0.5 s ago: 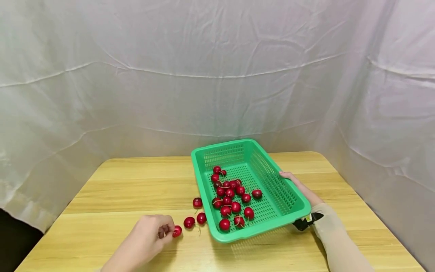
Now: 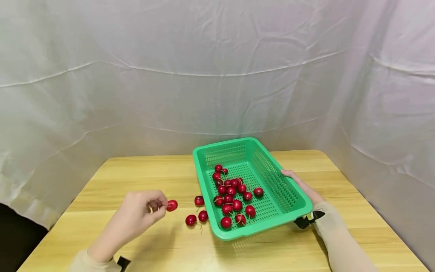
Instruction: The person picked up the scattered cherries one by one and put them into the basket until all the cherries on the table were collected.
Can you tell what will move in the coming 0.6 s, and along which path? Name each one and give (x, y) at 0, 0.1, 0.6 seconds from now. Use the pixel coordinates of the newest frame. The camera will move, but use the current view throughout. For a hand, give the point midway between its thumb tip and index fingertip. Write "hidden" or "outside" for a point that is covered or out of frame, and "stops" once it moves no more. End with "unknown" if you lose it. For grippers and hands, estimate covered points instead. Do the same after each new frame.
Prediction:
red cherry: (172, 205) (175, 197) (215, 161)
left hand: (168, 209) (171, 201) (208, 162)

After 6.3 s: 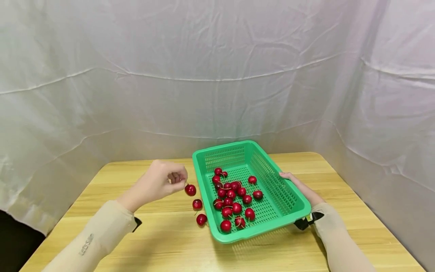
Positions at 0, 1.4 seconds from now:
red cherry: (190, 190) (225, 177)
left hand: (186, 182) (223, 171)

